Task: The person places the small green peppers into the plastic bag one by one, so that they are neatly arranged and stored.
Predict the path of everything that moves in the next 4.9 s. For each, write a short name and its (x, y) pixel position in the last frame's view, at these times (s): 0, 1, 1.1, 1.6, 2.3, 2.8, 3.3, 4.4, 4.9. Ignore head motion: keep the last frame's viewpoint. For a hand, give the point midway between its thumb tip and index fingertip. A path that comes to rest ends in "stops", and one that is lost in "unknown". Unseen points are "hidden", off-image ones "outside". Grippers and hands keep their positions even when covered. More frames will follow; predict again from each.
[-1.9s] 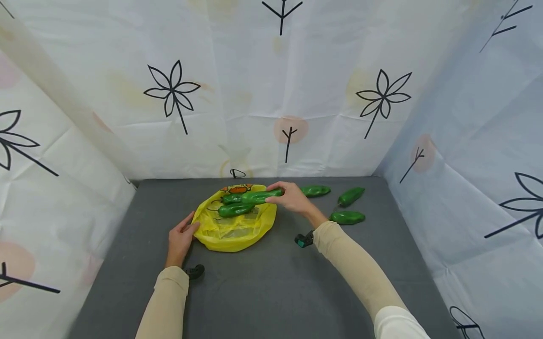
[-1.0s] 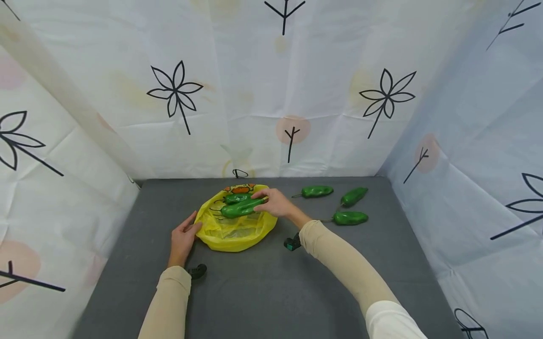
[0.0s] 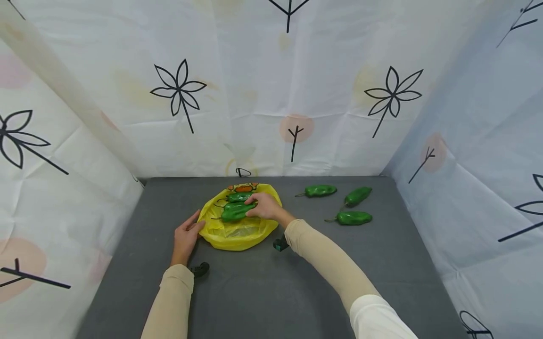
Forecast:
right hand: (243, 210) (244, 209) (244, 206) (242, 196) (252, 193) (265, 190) (278, 188) (302, 188) (309, 188)

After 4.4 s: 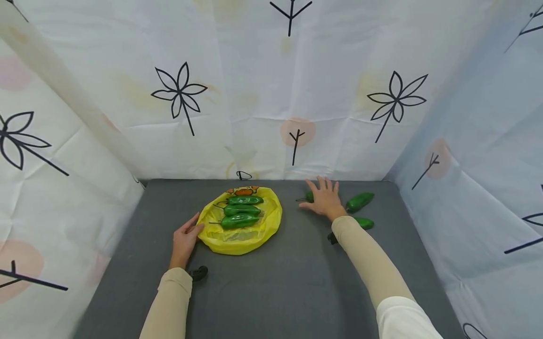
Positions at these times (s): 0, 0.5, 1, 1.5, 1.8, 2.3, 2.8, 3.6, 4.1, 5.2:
green pepper: (318, 197) (318, 197) (319, 196) (318, 197) (316, 197) (312, 195) (306, 194) (293, 189) (282, 190) (259, 196)
right hand: (303, 192) (310, 192) (314, 194) (315, 197) (313, 197) (309, 194) (304, 192) (295, 187) (285, 188) (262, 196)

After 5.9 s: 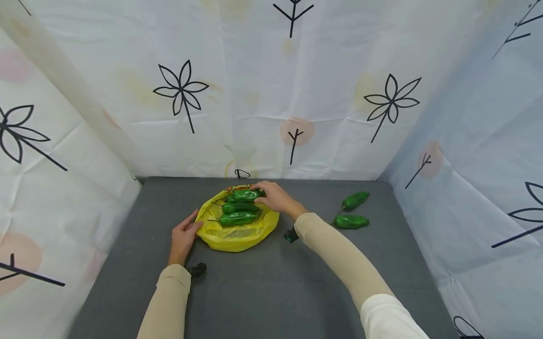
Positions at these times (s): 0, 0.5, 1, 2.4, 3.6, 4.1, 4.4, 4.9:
right hand: (251, 196) (244, 198) (240, 198) (236, 196) (247, 194) (256, 197) (262, 199) unknown

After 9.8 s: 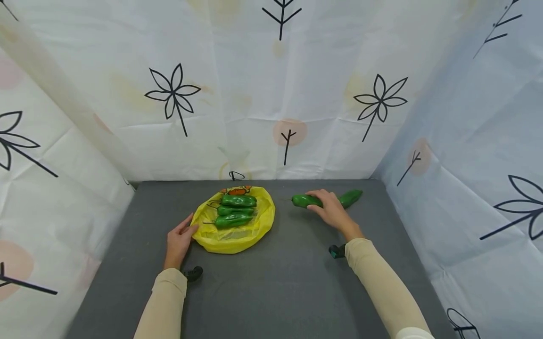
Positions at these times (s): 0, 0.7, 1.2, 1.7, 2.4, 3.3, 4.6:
green pepper: (309, 202) (289, 194) (273, 193) (259, 195) (244, 204) (232, 209) (231, 211)
right hand: (306, 201) (288, 194) (273, 193) (259, 195) (242, 203) (230, 208) (229, 209)

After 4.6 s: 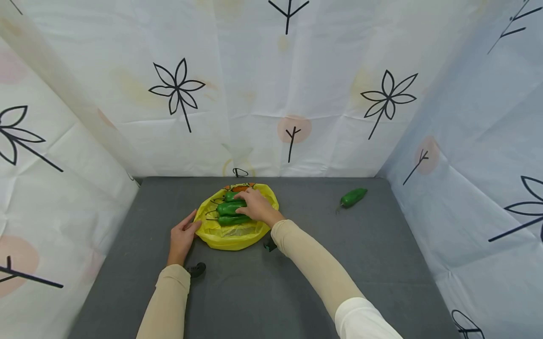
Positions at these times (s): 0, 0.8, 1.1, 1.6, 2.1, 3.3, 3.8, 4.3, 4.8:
right hand: (233, 206) (237, 199) (241, 196) (248, 192) (261, 191) (287, 193) unknown

